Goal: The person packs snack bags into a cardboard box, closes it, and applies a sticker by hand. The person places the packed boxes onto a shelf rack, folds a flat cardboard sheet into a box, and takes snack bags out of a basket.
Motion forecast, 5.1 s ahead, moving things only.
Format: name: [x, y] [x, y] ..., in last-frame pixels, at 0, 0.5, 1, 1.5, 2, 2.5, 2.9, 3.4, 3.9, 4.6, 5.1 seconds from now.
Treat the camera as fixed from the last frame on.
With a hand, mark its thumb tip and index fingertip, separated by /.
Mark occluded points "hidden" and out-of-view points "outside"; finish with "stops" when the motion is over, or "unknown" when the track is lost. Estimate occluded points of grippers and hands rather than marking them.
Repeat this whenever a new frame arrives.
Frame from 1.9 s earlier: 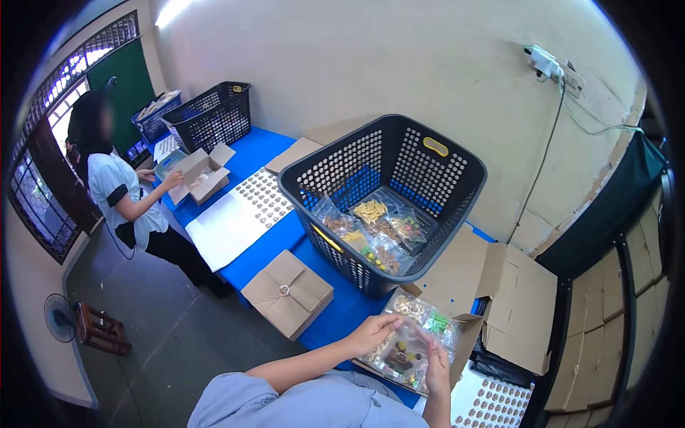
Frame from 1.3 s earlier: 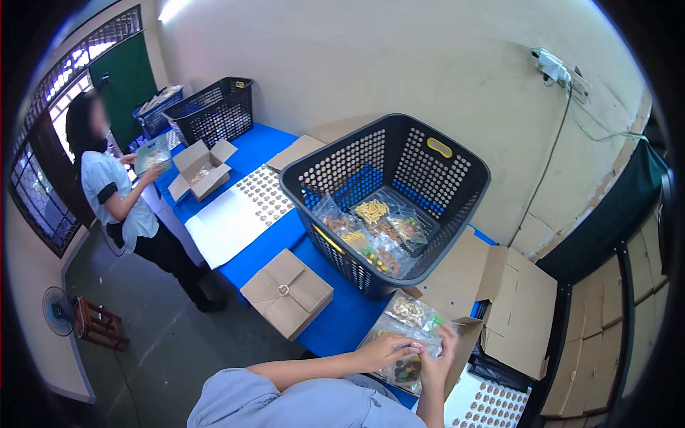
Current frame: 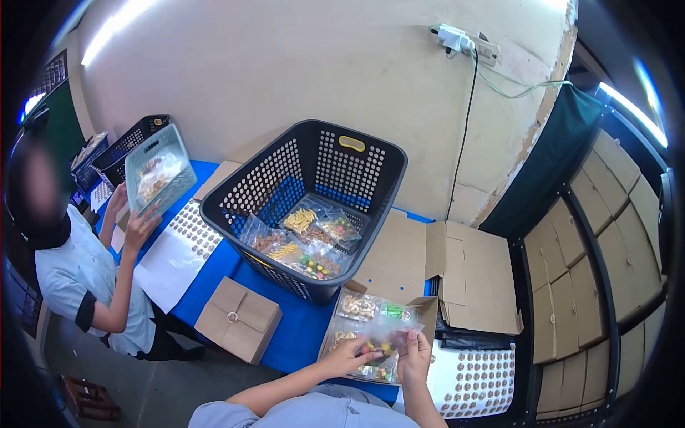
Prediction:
clear bag of colorful snacks: [383, 342] [392, 343] [394, 334] [380, 348] [390, 331] [382, 348] [393, 330] [391, 346] [378, 328] [384, 338] [384, 338]
left hand: [378, 359]/[377, 339] [384, 354]/[385, 342] [368, 329]/[359, 319] [381, 347]/[387, 335] [370, 336]/[379, 312] [374, 334]/[379, 335] [385, 340]/[385, 334] [387, 361]/[389, 338] [362, 323]/[361, 300] [352, 316]/[350, 294] [349, 314]/[347, 292]
right hand: [412, 334]/[401, 333] [410, 331]/[406, 329] [402, 335]/[396, 324] [383, 339]/[389, 323] [420, 328]/[412, 323] [397, 333]/[396, 336] [407, 331]/[406, 320] [414, 329]/[411, 329] [405, 332]/[420, 324] [433, 295]/[429, 293] [428, 272]/[418, 284]

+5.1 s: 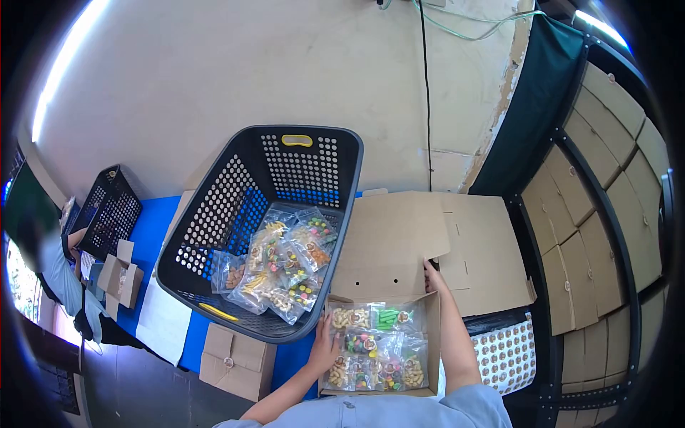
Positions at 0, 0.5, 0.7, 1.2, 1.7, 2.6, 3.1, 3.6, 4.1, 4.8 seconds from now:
large flat cardboard box: [379, 342] [380, 347] [382, 345] [391, 349] [394, 357] [394, 358] [386, 352] [380, 347] [380, 333] [385, 333]
left hand: [338, 336]/[330, 314] [330, 348]/[335, 318] [332, 349]/[340, 320] [337, 342]/[343, 316] [362, 281]/[342, 270] [353, 320]/[348, 310] [325, 351]/[323, 335] [338, 365]/[326, 339] [339, 346]/[326, 323] [332, 343]/[329, 323]
right hand: [420, 260]/[413, 273] [429, 260]/[431, 273] [441, 265]/[441, 277] [459, 294]/[454, 290] [483, 323]/[472, 310] [484, 342]/[485, 333] [447, 357]/[450, 346] [426, 351]/[436, 334] [393, 365]/[405, 336] [391, 383]/[386, 369]

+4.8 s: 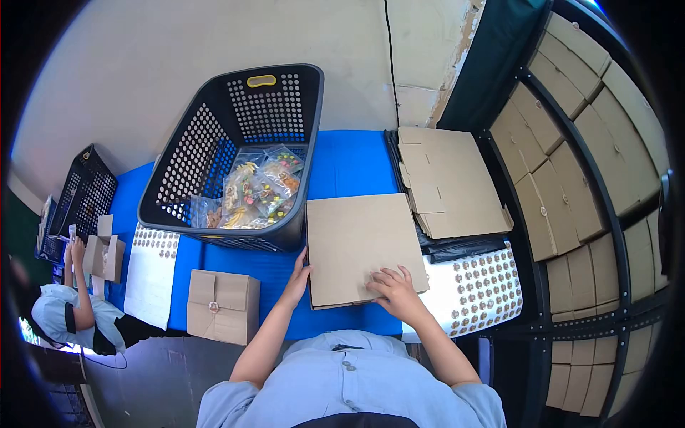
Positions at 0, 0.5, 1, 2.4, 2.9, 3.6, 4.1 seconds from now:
round sticker: hidden hidden hidden hidden [465, 313] [469, 301] [379, 293]
left hand: [312, 266]/[307, 247] [324, 271]/[308, 249] [322, 271]/[307, 250] [327, 275]/[313, 250] [342, 287]/[345, 269] [351, 288]/[356, 277] [381, 291]/[383, 296]
right hand: [377, 301]/[369, 286] [371, 303]/[365, 293] [449, 296]/[462, 286] [465, 308]/[467, 307] [460, 313]/[463, 313] [463, 303]/[466, 301] [390, 312]/[391, 303]

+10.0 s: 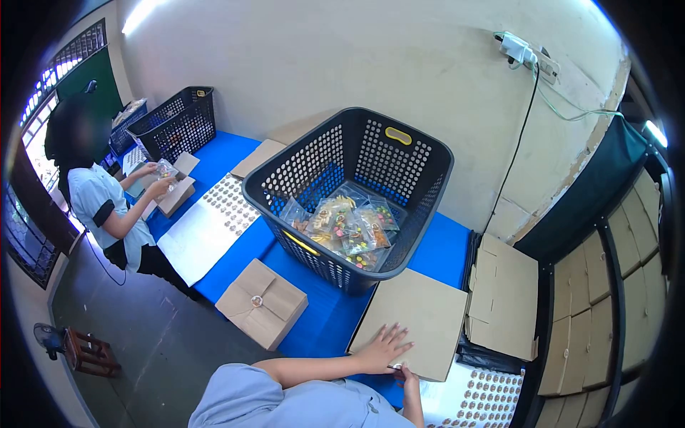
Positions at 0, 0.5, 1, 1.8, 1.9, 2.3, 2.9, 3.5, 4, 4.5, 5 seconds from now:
large flat cardboard box: [411, 323] [411, 323] [411, 328] [447, 337] [447, 354] outside hidden hidden hidden hidden hidden

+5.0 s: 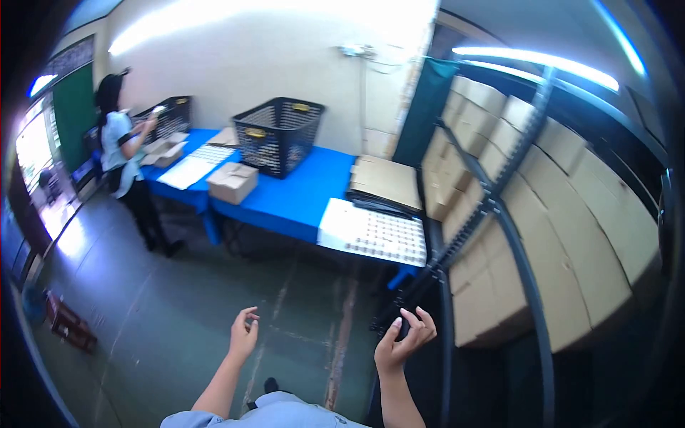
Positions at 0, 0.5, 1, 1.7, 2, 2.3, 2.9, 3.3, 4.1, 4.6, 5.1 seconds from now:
small sealed cardboard box: [232, 182] [232, 182] [232, 182] [232, 182] [234, 199] [257, 221] [268, 277] [294, 326] [430, 364] [450, 378] [483, 374]
left hand: [255, 323]/[255, 309] [179, 272]/[179, 262] [183, 227]/[185, 220] [210, 193]/[214, 201] [222, 193]/[228, 203] [234, 211]/[249, 213] [233, 252]/[277, 245] [264, 294]/[306, 296] [401, 326]/[439, 321] [414, 347]/[446, 338] [441, 360]/[462, 346]
right hand: [399, 322]/[404, 314] [278, 263]/[281, 251] [289, 247]/[292, 238] [253, 167]/[258, 165] [249, 190]/[253, 192] [261, 225]/[270, 229] [220, 276]/[227, 302] [243, 314]/[243, 334] [374, 363]/[386, 393] [415, 397]/[432, 416] [441, 398]/[455, 399]

